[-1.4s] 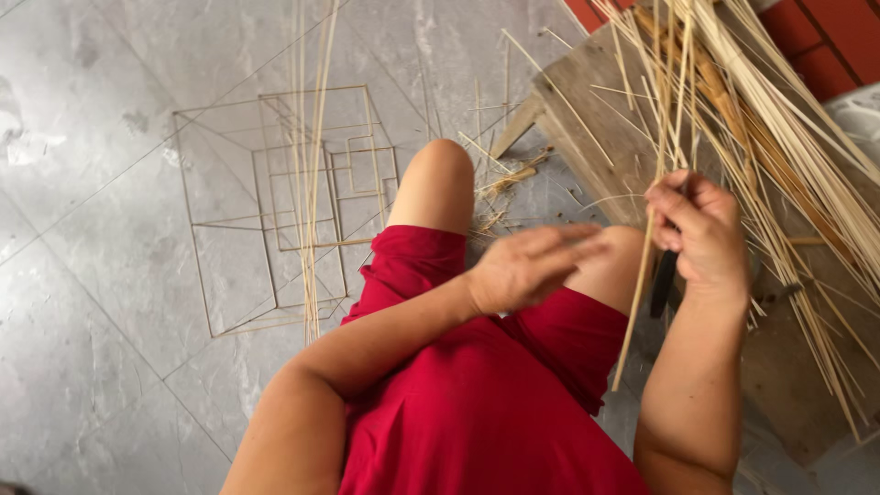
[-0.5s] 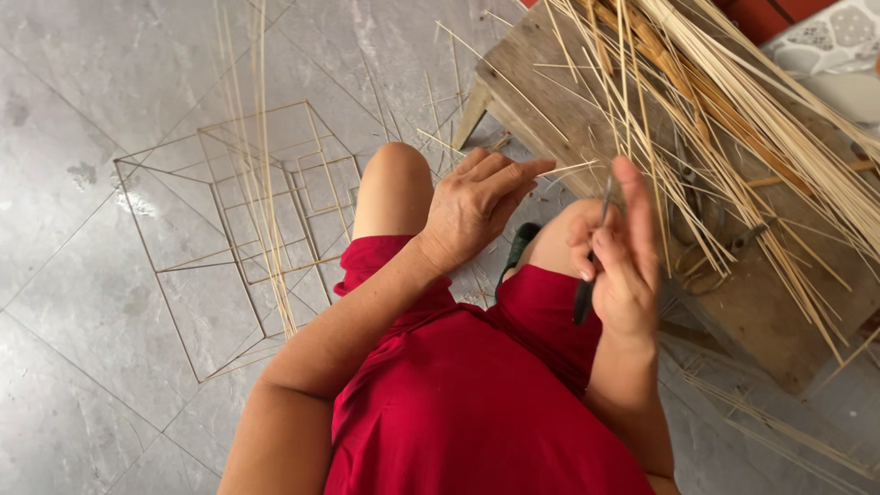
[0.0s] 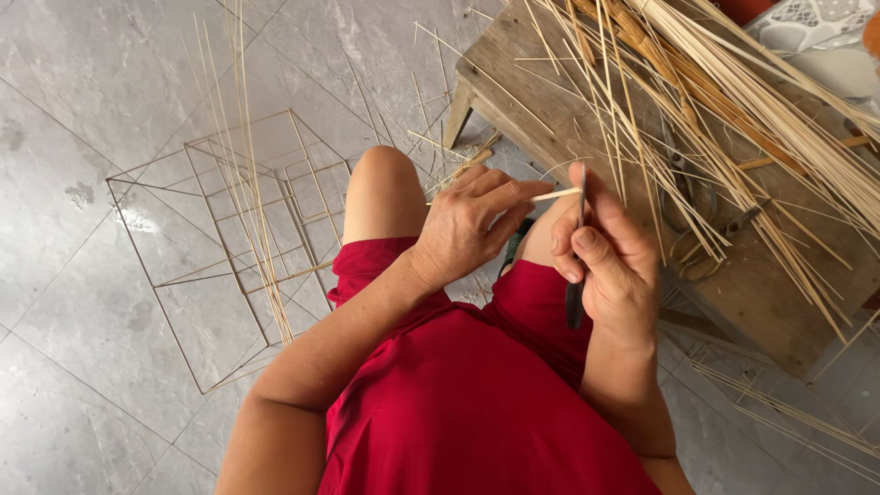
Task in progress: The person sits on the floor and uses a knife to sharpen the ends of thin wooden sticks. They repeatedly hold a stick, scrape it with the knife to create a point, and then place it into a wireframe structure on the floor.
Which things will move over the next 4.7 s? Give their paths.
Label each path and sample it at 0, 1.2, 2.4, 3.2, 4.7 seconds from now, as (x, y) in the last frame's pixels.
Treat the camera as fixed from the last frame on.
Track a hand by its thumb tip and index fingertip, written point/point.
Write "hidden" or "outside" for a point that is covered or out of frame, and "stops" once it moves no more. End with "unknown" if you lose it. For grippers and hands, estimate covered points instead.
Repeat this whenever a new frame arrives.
black-handled knife: (579, 247) (564, 272) (570, 268) (563, 262) (570, 199)
long thin bamboo stick: (520, 202) (519, 206) (533, 201) (539, 206) (546, 160)
left hand: (526, 207)/(544, 185) (545, 211)/(560, 180) (550, 209)/(567, 171) (540, 210)/(565, 167) unknown
right hand: (583, 232)/(579, 171) (585, 242)/(576, 183) (596, 235)/(589, 175) (583, 218)/(580, 178) (538, 167)/(530, 170)

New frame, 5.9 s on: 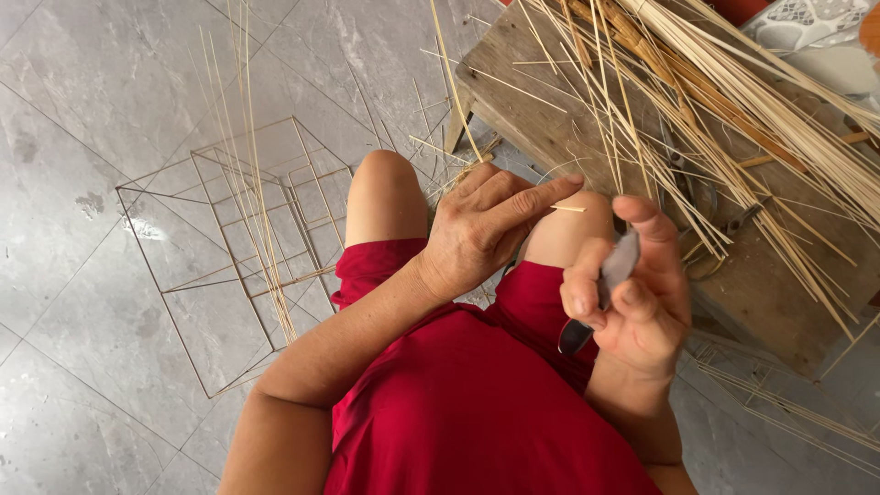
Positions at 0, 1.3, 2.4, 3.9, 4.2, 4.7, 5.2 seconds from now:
black-handled knife: (601, 292) (565, 288) (555, 281) (541, 264) (551, 282) (536, 286) (527, 284)
long thin bamboo stick: (474, 151) (511, 197) (522, 209) (516, 197) (516, 200) (512, 187) (502, 135)
left hand: (543, 211)/(570, 176) (529, 207)/(545, 165) (539, 223)/(554, 186) (528, 205)/(537, 178) (529, 214)/(532, 197) (536, 187)/(534, 169) (512, 88)/(495, 48)
right hand: (629, 286)/(623, 196) (591, 257)/(569, 198) (579, 247)/(565, 191) (557, 214)/(549, 178) (560, 220)/(549, 184) (521, 214)/(512, 189) (494, 219)/(490, 207)

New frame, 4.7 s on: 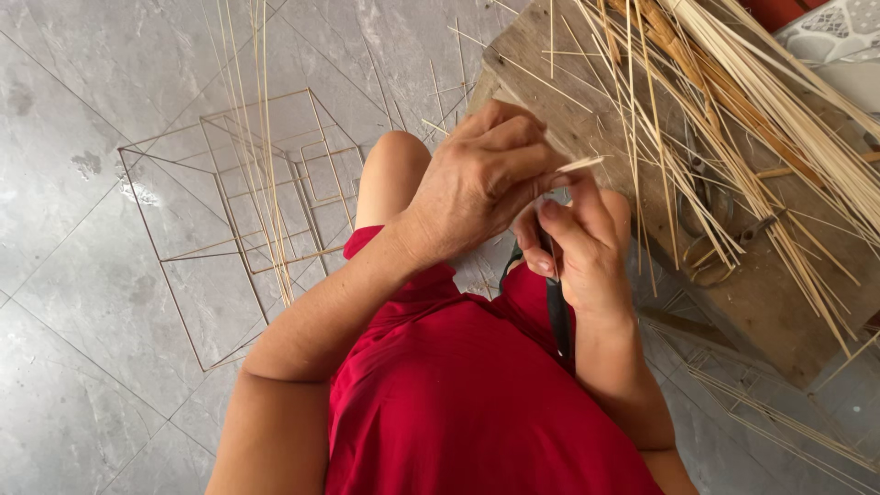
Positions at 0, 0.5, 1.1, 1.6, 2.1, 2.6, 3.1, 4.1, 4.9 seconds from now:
black-handled knife: (553, 279) (536, 277) (532, 275) (520, 267) (546, 249) (554, 258) (600, 247) (552, 253) (606, 247)
long thin bamboo stick: (539, 176) (523, 122) (505, 116) (451, 64) (445, 100) (525, 142) (535, 118) (612, 160) (594, 186)
thin split bamboo strip: hidden hidden hidden hidden outside (621, 126) (579, 164) stops
left hand: (567, 177)/(567, 158) (550, 70)/(534, 27) (518, 45)/(527, 55) outside (462, 80)/(466, 91) (490, 188)/(500, 186) (470, 177)/(476, 174) (486, 223)/(488, 218) (460, 238)/(463, 241)
right hand: (544, 205)/(536, 178) (507, 208)/(504, 196) (502, 208)/(501, 198) (498, 215)/(489, 212) (537, 200)/(523, 176) (552, 204)/(543, 168) (603, 190)/(594, 171) (541, 223)/(533, 188) (598, 212)/(589, 184)

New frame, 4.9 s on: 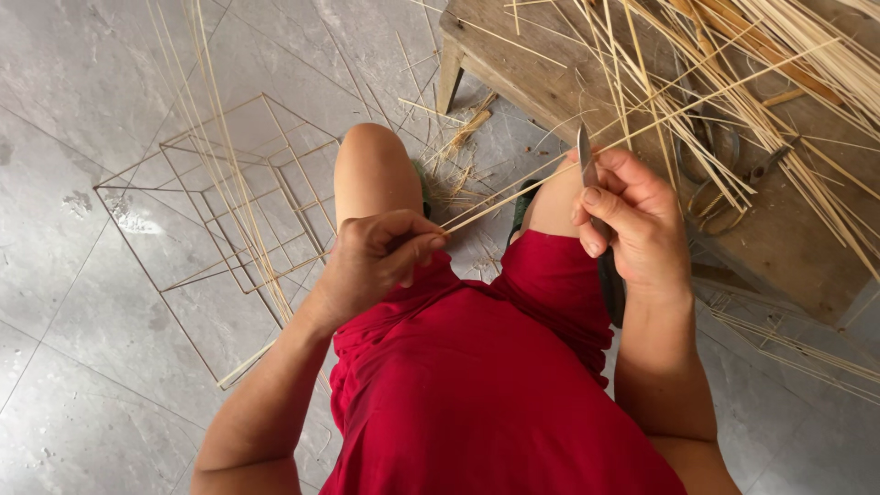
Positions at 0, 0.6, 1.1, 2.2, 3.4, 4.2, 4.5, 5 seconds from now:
black-handled knife: (600, 227) (576, 233) (554, 247) (561, 229) (628, 198) (584, 260) (537, 302) (543, 257)
long thin bamboo stick: (577, 161) (574, 160) (582, 151) (581, 146) (585, 171) (490, 114) (507, 114) (562, 144)
left hand: (439, 240)/(443, 242) (476, 235)/(483, 239) (500, 213)/(513, 204) (508, 234)/(520, 224) (472, 249)/(485, 241) (412, 211)/(426, 208) (434, 204)/(437, 200) (480, 212)/(488, 210)
right hand: (585, 189)/(572, 158) (558, 202)/(549, 174) (533, 222)/(531, 180) (545, 198)/(544, 180) (619, 155)/(619, 147) (563, 231)/(553, 169) (513, 289)/(486, 243) (526, 231)/(512, 170)

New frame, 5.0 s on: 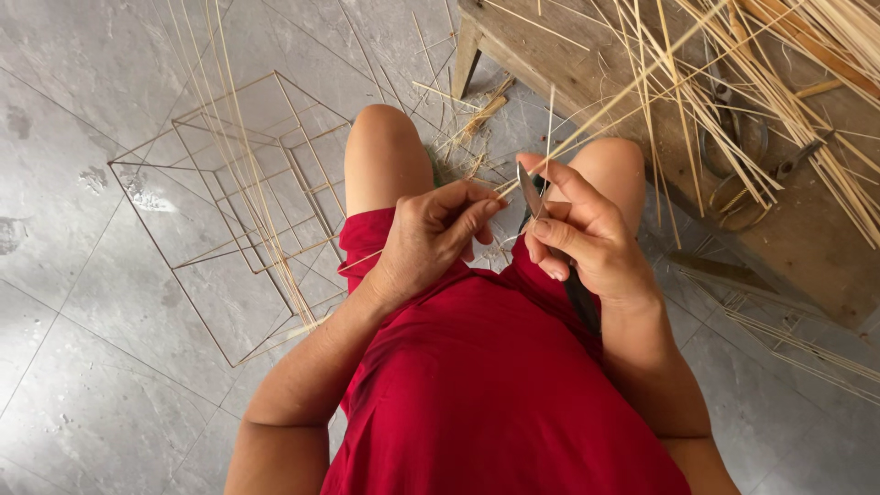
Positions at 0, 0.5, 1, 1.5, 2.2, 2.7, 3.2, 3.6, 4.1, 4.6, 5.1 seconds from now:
black-handled knife: (554, 252) (677, 223) (548, 267) (548, 262) (627, 229) (634, 224) (637, 224) (580, 249) (556, 260) (545, 258) (542, 258)
long thin bamboo stick: (577, 135) (574, 178) (557, 174) (570, 170) (567, 168) (555, 170) (566, 166) (560, 163) (569, 151) (572, 149) (569, 167)
left hand: (491, 204)/(499, 203) (449, 233)/(460, 237) (478, 218)/(491, 211) (474, 220)/(480, 217) (463, 213)/(468, 213) (461, 215)/(464, 219) (466, 209)/(471, 206) (477, 208)/(480, 205) (483, 210)/(485, 201) (475, 209)/(474, 199) (464, 213)/(466, 208)
right hand: (538, 225)/(525, 162) (698, 175)/(667, 132) (539, 239)/(511, 182) (538, 233)/(511, 184) (622, 190)/(604, 131) (641, 173)/(617, 132) (639, 178)/(619, 124) (572, 200)/(543, 165) (551, 212)/(526, 169) (530, 213)/(505, 175) (532, 212)/(508, 170)

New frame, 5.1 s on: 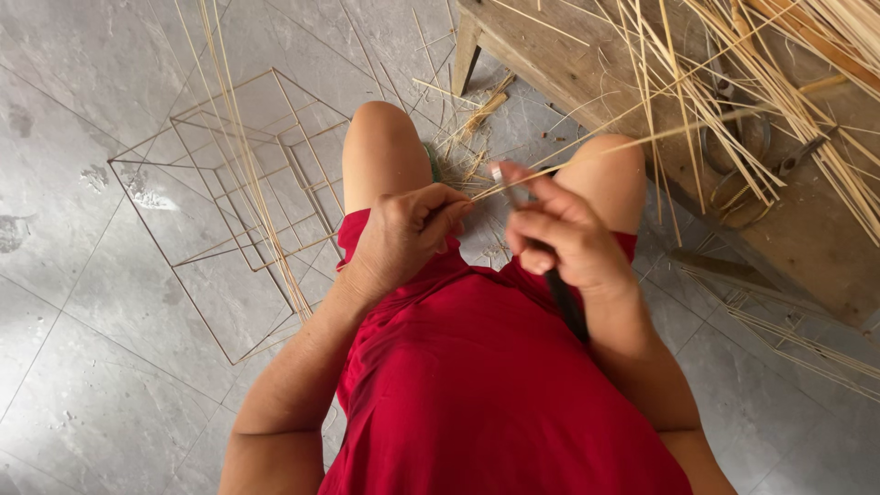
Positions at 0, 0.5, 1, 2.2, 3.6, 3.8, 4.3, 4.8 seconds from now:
black-handled knife: (542, 254) (601, 227) (645, 209) (776, 227) (598, 209) (572, 241) (577, 225) (663, 205)
long thin bamboo stick: (571, 164) (575, 146) (579, 154) (519, 180) (516, 87) (511, 85) (506, 118) (464, 112)
thin split bamboo strip: (564, 148) (564, 148) (564, 148) (564, 148) (591, 99) (580, 96) (561, 151) (606, 140)
left hand: (464, 209)/(466, 204) (435, 219)/(439, 234) (408, 223)/(415, 228) (294, 229)/(314, 232) (455, 197)/(456, 199) (447, 208)/(448, 209) (431, 228)/(434, 227) (373, 243)/(376, 241)
right hand: (532, 208)/(508, 166) (590, 171)/(568, 137) (652, 151)/(632, 118) (859, 164)/(845, 146) (613, 157)/(604, 122) (565, 187)/(548, 149) (568, 181)/(549, 150) (669, 145)/(654, 113)

